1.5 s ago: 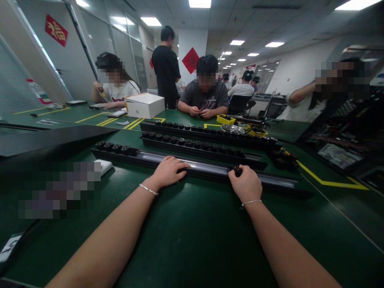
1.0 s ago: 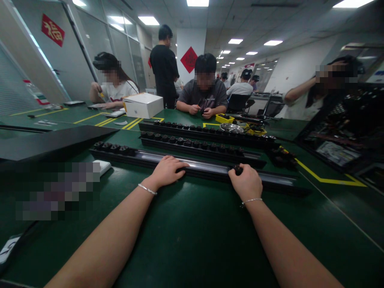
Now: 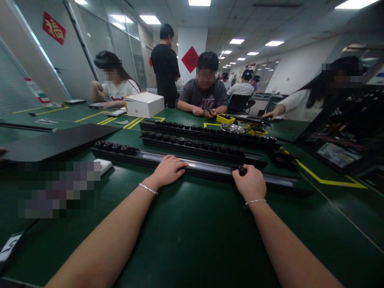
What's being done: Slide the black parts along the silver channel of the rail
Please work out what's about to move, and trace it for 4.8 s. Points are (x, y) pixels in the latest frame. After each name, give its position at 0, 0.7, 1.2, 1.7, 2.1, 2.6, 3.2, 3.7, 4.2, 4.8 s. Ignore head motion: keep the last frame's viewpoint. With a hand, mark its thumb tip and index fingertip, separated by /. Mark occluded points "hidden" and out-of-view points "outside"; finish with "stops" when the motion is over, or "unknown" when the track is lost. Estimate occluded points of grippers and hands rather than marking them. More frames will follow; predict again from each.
black socket module: (242, 170) (245, 170) (247, 171) (247, 171) (251, 170) (252, 171) (254, 172) (256, 172) (259, 172) (260, 172)
right hand: (237, 170)/(242, 167) (239, 170)/(243, 168) (241, 170)/(246, 168) (242, 170)/(247, 169) (245, 171)/(251, 168) (245, 171)/(252, 169) (247, 172)/(254, 171) (249, 173)/(257, 172) stops

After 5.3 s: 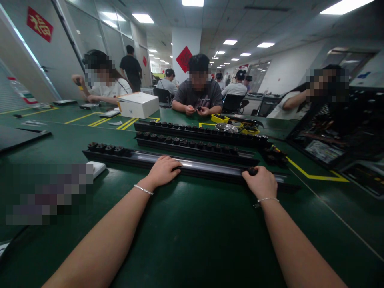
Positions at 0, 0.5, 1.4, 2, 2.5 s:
black socket module: (253, 171) (254, 171) (260, 172) (261, 172) (263, 173)
right hand: (246, 171)/(253, 170) (247, 171)/(254, 169) (252, 172)/(260, 171) (253, 172)/(263, 172) (254, 172)/(264, 173)

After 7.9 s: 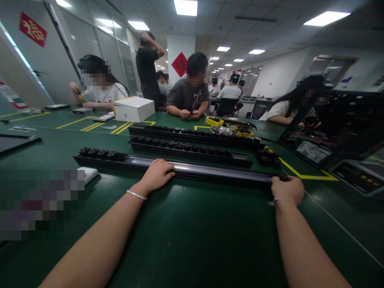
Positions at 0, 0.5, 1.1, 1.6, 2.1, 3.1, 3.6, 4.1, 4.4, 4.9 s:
black socket module: (284, 178) (290, 179) (307, 180) (290, 168) (284, 164) hidden hidden hidden hidden hidden
left hand: (174, 174)/(174, 171) (174, 174)/(174, 171) (173, 174)/(173, 173) (172, 174)/(172, 173) (172, 174)/(172, 172) (132, 161)/(117, 155) (134, 160)/(114, 153) (132, 160)/(112, 152) (132, 161)/(113, 154) (130, 160)/(117, 155)
right hand: (274, 177)/(283, 178) (280, 178)/(290, 179) (296, 178)/(304, 181) (284, 167)/(289, 170) (280, 161)/(285, 165) unknown

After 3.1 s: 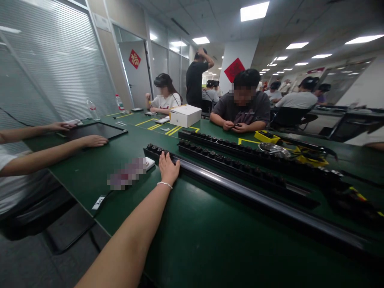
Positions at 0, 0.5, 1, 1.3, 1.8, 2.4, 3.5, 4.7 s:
black socket module: (173, 158) (173, 158) (170, 157) (171, 158) (171, 158) (173, 159) (178, 161) (182, 162)
left hand: (176, 162)/(167, 154) (177, 162)/(165, 152) (176, 161)/(164, 151) (176, 161)/(164, 153) (174, 161)/(167, 154) (174, 162)/(169, 157) (177, 163)/(176, 161) (181, 165)/(179, 163)

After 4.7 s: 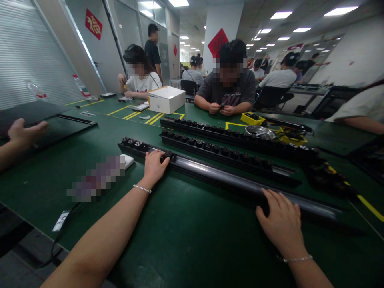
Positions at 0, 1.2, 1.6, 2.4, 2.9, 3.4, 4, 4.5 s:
black socket module: (168, 156) (171, 158) (173, 158) (174, 158) (175, 158) (176, 159) (177, 159) (179, 159)
left hand: (167, 158)/(166, 155) (170, 158)/(169, 156) (170, 158)/(169, 156) (170, 159)/(170, 156) (170, 158)/(170, 156) (170, 158)/(171, 156) (171, 158)/(174, 159) (173, 159)/(175, 160)
right hand: (260, 205)/(264, 191) (260, 205)/(263, 191) (260, 205)/(263, 191) (260, 205)/(263, 191) (264, 202)/(262, 193) (269, 202)/(264, 196) stops

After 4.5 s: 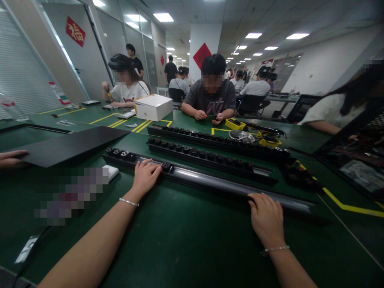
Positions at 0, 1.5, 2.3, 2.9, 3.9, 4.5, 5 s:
black socket module: (167, 166) (173, 169) (175, 169) (176, 170) (179, 171) stops
left hand: (160, 167)/(163, 168) (167, 172)/(168, 168) (168, 174)/(170, 168) (169, 175)/(171, 169) (171, 180)/(174, 170) (173, 184)/(175, 170) (173, 184)/(176, 169)

